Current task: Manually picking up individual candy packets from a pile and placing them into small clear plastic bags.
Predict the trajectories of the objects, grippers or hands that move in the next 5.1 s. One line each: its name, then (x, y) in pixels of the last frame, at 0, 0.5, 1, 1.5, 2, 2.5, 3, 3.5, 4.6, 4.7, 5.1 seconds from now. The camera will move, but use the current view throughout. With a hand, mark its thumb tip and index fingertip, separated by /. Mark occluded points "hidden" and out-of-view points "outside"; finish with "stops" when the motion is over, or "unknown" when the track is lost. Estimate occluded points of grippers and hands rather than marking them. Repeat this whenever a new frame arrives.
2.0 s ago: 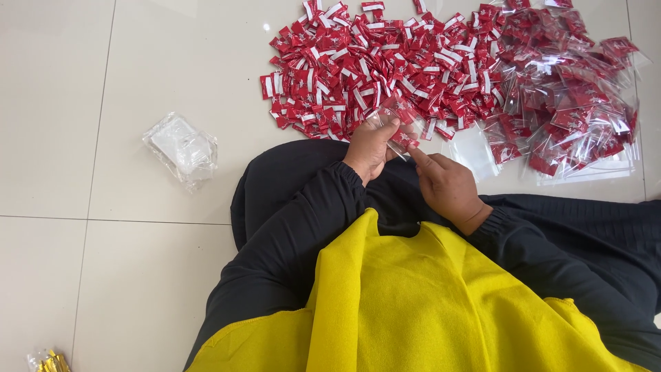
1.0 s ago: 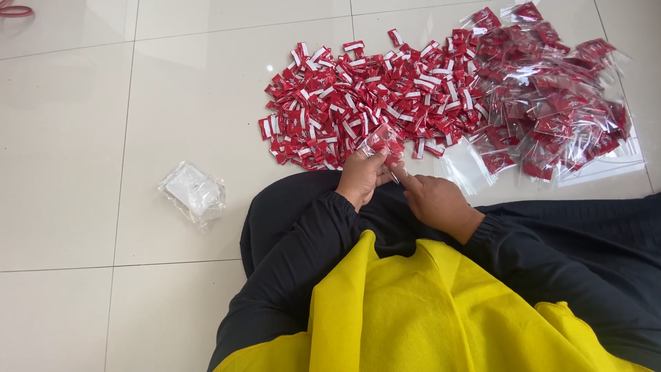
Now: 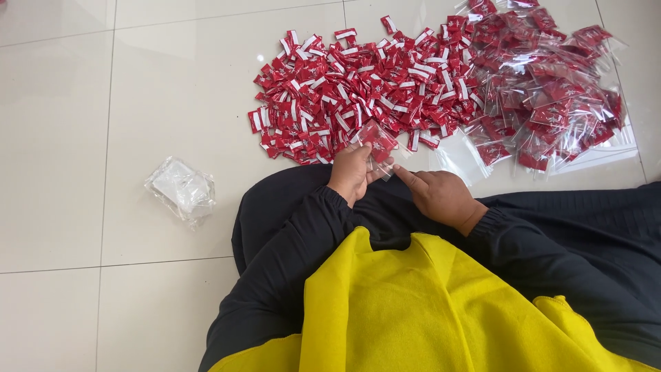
small clear plastic bag with red candy packets: (379, 146) (383, 151) (373, 139) (374, 140) (374, 137) (379, 135) (381, 133) (383, 137) (391, 144) (393, 146) (386, 140)
red and white candy packet: (430, 139) (430, 139) (430, 139) (435, 138) (441, 137) (440, 150) (417, 161) (389, 160) stops
left hand: (368, 141)/(369, 140) (373, 147)/(375, 147) (363, 137)/(368, 138) (364, 138)/(369, 139) (364, 135)/(370, 136) (365, 133)/(371, 131) (363, 130)/(368, 129) (370, 130)/(373, 130) (382, 136)/(384, 138) (384, 137)/(386, 140) (381, 133)/(384, 137)
right hand: (418, 188)/(395, 164) (415, 187)/(395, 162) (429, 160)/(418, 141) (429, 147)/(423, 146) (446, 144)/(447, 127) (449, 137)/(444, 133) (420, 162)/(423, 149) (398, 171)/(397, 159) (416, 181)/(388, 165) (417, 180)/(386, 165) (422, 183)/(396, 161)

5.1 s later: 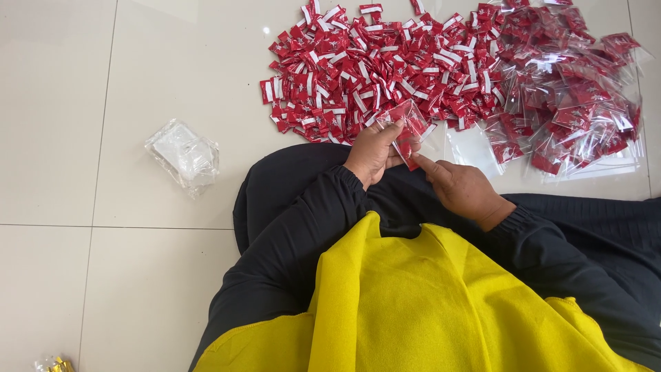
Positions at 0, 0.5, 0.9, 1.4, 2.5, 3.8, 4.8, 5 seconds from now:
small clear plastic bag with red candy packets: (405, 129) (414, 136) (411, 132) (422, 137) (424, 143) (417, 146) stops
red and white candy packet: (407, 153) (411, 157) (410, 153) (419, 145) hidden hidden hidden hidden
left hand: (401, 121)/(403, 127) (408, 136)/(409, 138) (404, 136)/(409, 131) (414, 143)/(419, 134) (415, 138)/(420, 140) (410, 134)/(409, 137) (407, 126)/(410, 130) (407, 127)/(411, 131)

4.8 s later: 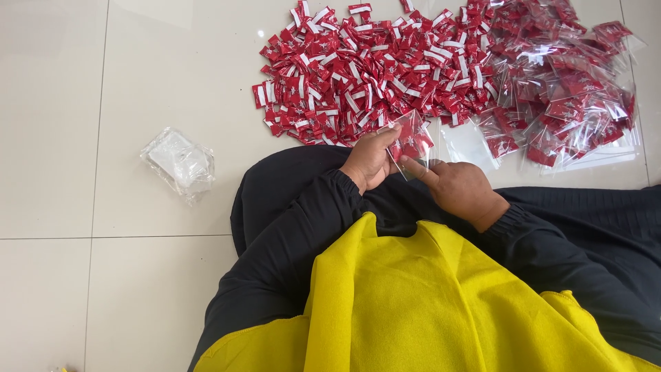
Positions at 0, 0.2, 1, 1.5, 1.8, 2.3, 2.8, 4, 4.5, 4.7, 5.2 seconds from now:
small clear plastic bag with red candy packets: (411, 141) (412, 141) (413, 138) (410, 138) (408, 138) (421, 139) (423, 160) (435, 177) (432, 159) (429, 158) (424, 161)
left hand: (399, 125)/(403, 129) (399, 126)/(403, 129) (397, 126)/(405, 127) (394, 122)/(403, 126) (390, 122)/(401, 128) (394, 120)/(400, 130) (417, 149)/(434, 140) (427, 169)/(433, 157) (429, 160)/(427, 136) (416, 155)/(415, 136) (413, 152)/(415, 138)
right hand: (433, 178)/(401, 154) (433, 178)/(402, 154) (437, 171)/(421, 141) (430, 179)/(401, 153) (434, 180)/(409, 154) (443, 159)/(431, 140) (470, 140)/(476, 120) (460, 163)/(452, 159) (464, 150)/(466, 142) (466, 150)/(468, 144) (460, 161)/(457, 157)

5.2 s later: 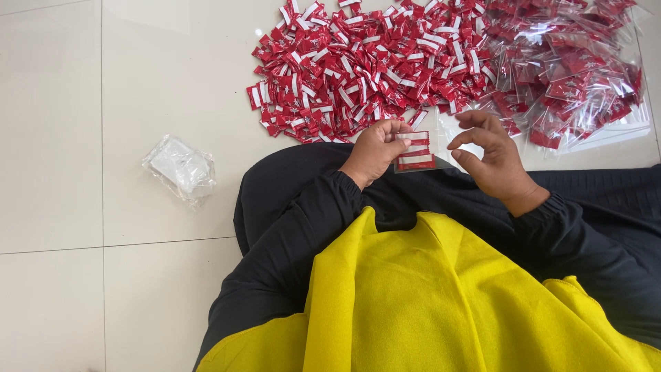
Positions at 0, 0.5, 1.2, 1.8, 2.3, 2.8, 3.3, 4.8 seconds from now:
right hand: (453, 149)/(450, 145) (440, 165)/(431, 148) (435, 171)/(426, 142) (435, 174)/(425, 146) (434, 174)/(425, 152) (448, 170)/(435, 157) (448, 167)/(434, 152) (458, 160)/(442, 146)

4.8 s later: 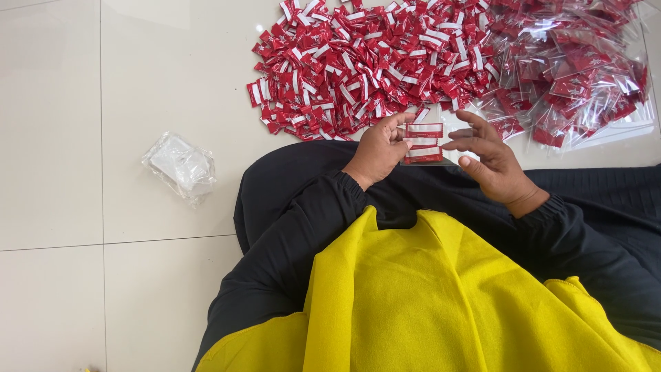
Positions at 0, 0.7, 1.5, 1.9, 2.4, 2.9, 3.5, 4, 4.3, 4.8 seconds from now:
small clear plastic bag with red candy packets: (428, 144) (427, 145) (425, 140) (426, 140) (420, 145) (633, 57) hidden hidden hidden hidden
small clear plastic bag: hidden hidden hidden hidden hidden hidden (464, 136) (448, 135) (402, 119) (398, 132)
left hand: (407, 146)/(413, 115) (406, 147)/(415, 117) (403, 142)/(408, 114) (407, 142)/(412, 114) (404, 144)/(410, 121) (399, 142)/(399, 128) (397, 139)/(395, 131) (422, 135)/(411, 128) (400, 130)/(403, 120) (403, 125)/(403, 126)
right hand: (459, 159)/(443, 144) (457, 160)/(440, 139) (455, 163)/(440, 146) (450, 163)/(435, 146) (452, 152)/(469, 124) (625, 77)/(659, 42) (481, 151)/(489, 148) (458, 141)/(462, 140) (423, 157)/(424, 153) (419, 151)/(422, 148)

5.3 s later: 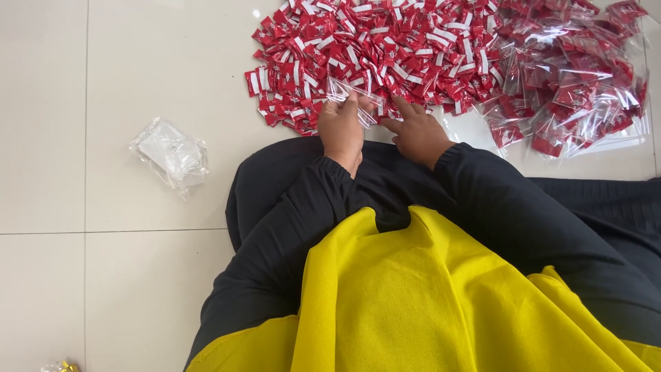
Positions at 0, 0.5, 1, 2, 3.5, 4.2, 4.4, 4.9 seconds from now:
small clear plastic bag: (352, 101) (360, 100) (369, 100) (394, 107) (397, 108) (384, 98) stops
red and white candy packet: (395, 107) (431, 91) (424, 117) (401, 122) (387, 119) (364, 107) stops
left hand: (350, 98)/(354, 98) (363, 98)/(366, 95) (364, 96)/(368, 94) (391, 104)/(391, 95) (387, 109)/(389, 101) (364, 103)/(361, 95) stops
right hand: (397, 137)/(386, 123) (444, 111)/(432, 95) (434, 141)/(424, 119) (432, 144)/(404, 130) (418, 139)/(390, 123) (408, 141)/(399, 137) (406, 141)/(392, 132) (412, 145)/(397, 139)

